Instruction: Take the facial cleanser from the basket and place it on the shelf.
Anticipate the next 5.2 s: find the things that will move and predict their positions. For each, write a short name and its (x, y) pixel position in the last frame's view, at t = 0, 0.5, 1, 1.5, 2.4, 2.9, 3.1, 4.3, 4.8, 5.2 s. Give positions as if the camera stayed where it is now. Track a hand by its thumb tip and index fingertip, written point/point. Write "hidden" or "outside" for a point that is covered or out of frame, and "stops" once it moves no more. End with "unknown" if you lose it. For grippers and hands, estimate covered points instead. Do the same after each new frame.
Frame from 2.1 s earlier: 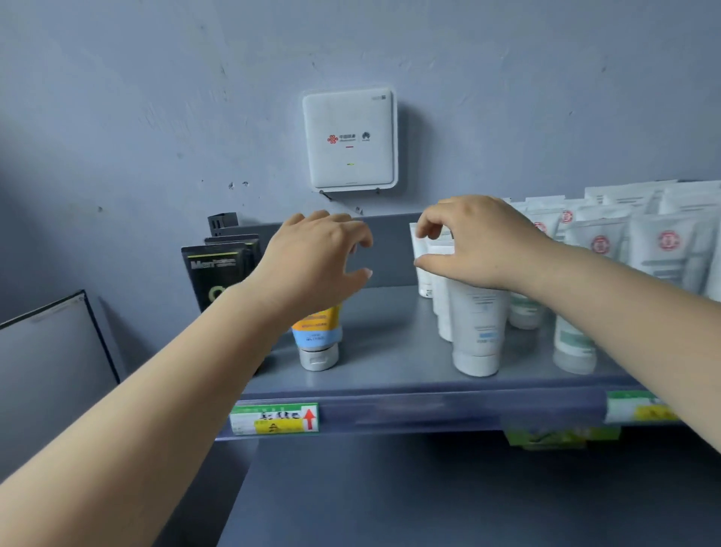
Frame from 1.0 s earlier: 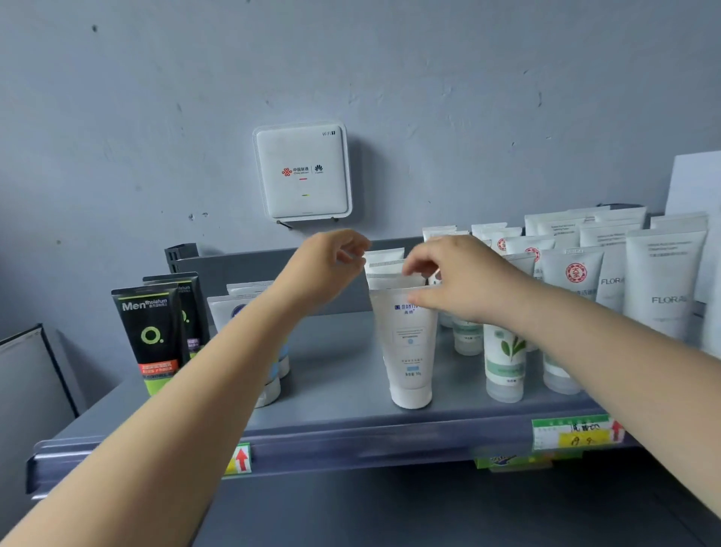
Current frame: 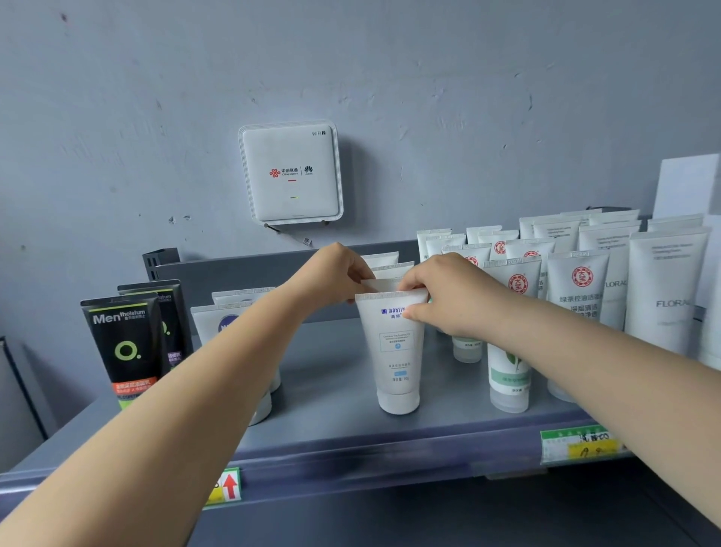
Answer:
white Manting cleanser tube: (381, 286) (392, 285) (399, 284) (397, 284) (393, 301) stops
left hand: (371, 294)/(373, 290) (373, 279)/(367, 283) (387, 289)/(385, 286) (387, 289)/(383, 280) (389, 276)/(389, 271) (386, 277)/(386, 269) (386, 276)/(386, 270) (369, 265)/(367, 264) (381, 243)/(376, 235) (464, 225)/(459, 230)
right hand: (399, 307)/(391, 292) (409, 264)/(403, 244) (449, 235)/(441, 224) (444, 242)/(434, 229) (437, 230)/(433, 223) (435, 238)/(429, 228) (434, 239)/(427, 230) (444, 251)/(435, 240) (450, 231)/(440, 220) (531, 222)/(522, 224)

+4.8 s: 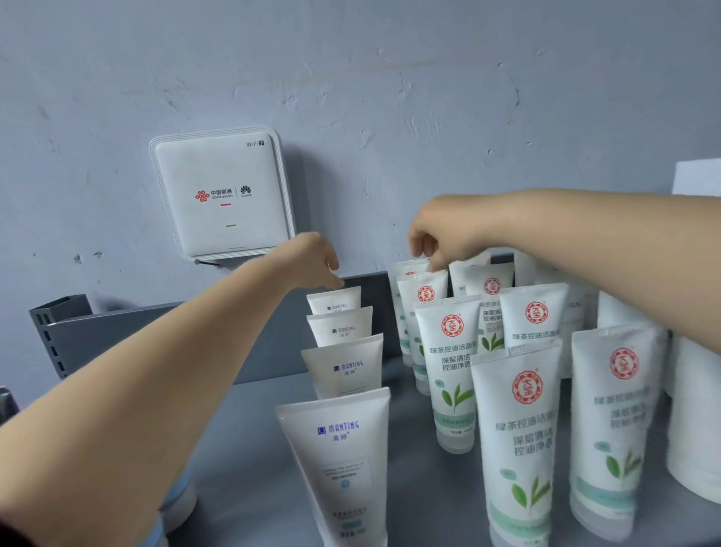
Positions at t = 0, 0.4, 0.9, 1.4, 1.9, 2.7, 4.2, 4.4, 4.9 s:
green tea cleanser tube: (518, 451) (518, 451) (518, 451) (494, 435) (480, 428) (468, 431) stops
green tea cleanser tube: (613, 431) (613, 431) (613, 431) (603, 421) (587, 418) (582, 414) stops
left hand: (341, 281)/(335, 269) (439, 282)/(432, 287) (529, 431)/(475, 357) (540, 488)/(499, 431) (529, 481)/(495, 430) (489, 259)/(485, 228) (422, 272)/(428, 275) (409, 248)/(409, 249) (417, 286)/(414, 274)
right hand: (425, 268)/(412, 252) (537, 275)/(523, 274) (592, 400)/(614, 275) (589, 475)/(575, 409) (580, 471)/(566, 407) (603, 248)/(597, 225) (522, 269)/(507, 264) (524, 252)/(510, 243) (502, 279)/(485, 268)

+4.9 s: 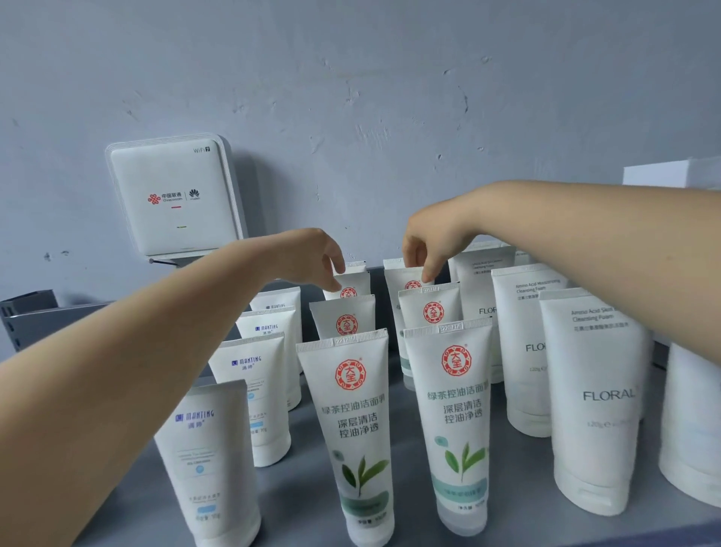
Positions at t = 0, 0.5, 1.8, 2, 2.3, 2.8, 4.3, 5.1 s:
white Floral cleanser tube: (597, 400) (597, 400) (597, 400) (597, 400) (597, 400) (597, 400) (597, 400) (562, 387)
white Floral cleanser tube: (696, 412) (696, 412) (696, 412) (696, 412) (696, 412) (696, 412) (696, 412) (684, 379)
left hand: (340, 287)/(342, 276) (342, 295)/(345, 292) (346, 277)/(348, 273) (343, 278)/(345, 277) (341, 279)/(347, 276) (337, 284)/(346, 276) (623, 260)/(599, 242) (573, 344)/(569, 310)
right hand: (422, 282)/(413, 271) (419, 283)/(409, 278) (412, 272)/(407, 264) (414, 271)/(409, 264) (415, 269)/(408, 263) (415, 264)/(408, 260) (713, 259)/(670, 249) (687, 334)/(685, 294)

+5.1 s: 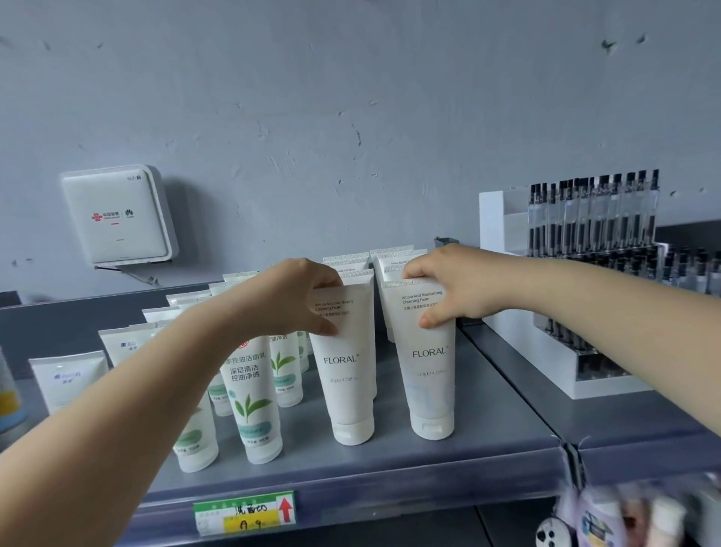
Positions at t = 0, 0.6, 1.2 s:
left hand: (338, 330)/(339, 305) (335, 267)/(336, 251) (321, 292)/(329, 288)
right hand: (411, 322)/(409, 295) (408, 256)/(407, 245) (413, 288)/(421, 287)

